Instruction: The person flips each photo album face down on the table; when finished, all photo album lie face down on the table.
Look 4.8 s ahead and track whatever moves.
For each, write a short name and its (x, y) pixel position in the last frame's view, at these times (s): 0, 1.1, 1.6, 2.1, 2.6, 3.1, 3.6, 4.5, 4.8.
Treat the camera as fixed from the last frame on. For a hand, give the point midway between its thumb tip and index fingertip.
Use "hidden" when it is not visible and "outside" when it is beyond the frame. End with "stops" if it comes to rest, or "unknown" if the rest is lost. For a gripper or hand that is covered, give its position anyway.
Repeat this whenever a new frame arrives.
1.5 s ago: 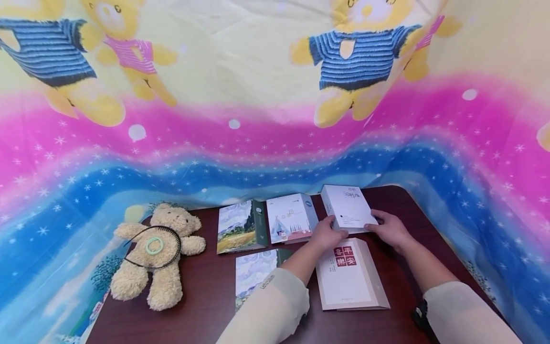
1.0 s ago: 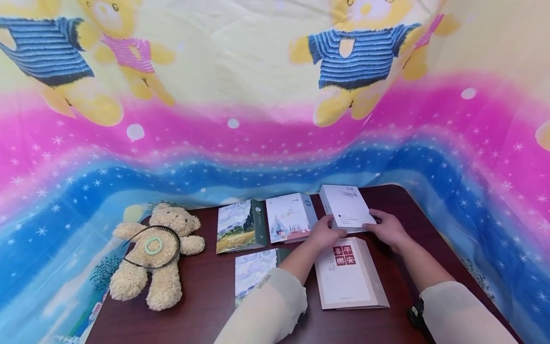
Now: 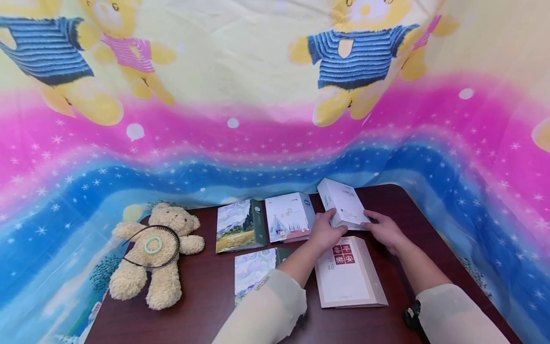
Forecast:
left hand: (344, 217) (345, 212) (343, 209) (343, 206) (347, 206) (348, 207) (352, 221) (351, 230) (351, 232)
right hand: (367, 218) (357, 217) (353, 219) (349, 217) (355, 197) (356, 198) (363, 197) (370, 198) (373, 199)

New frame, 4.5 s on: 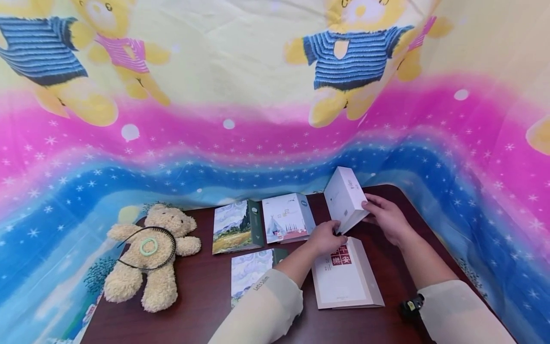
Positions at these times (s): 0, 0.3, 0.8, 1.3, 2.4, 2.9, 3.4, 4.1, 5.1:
white photo album with small black lettering: (345, 199) (348, 200) (351, 201) (351, 203) (344, 206) (341, 207) stops
left hand: (348, 231) (348, 233) (348, 234) (346, 235) (343, 236) (342, 239) (339, 239) (337, 238) (300, 230)
right hand: (366, 199) (370, 200) (376, 204) (377, 207) (374, 211) (371, 214) (369, 214) (368, 211) (335, 218)

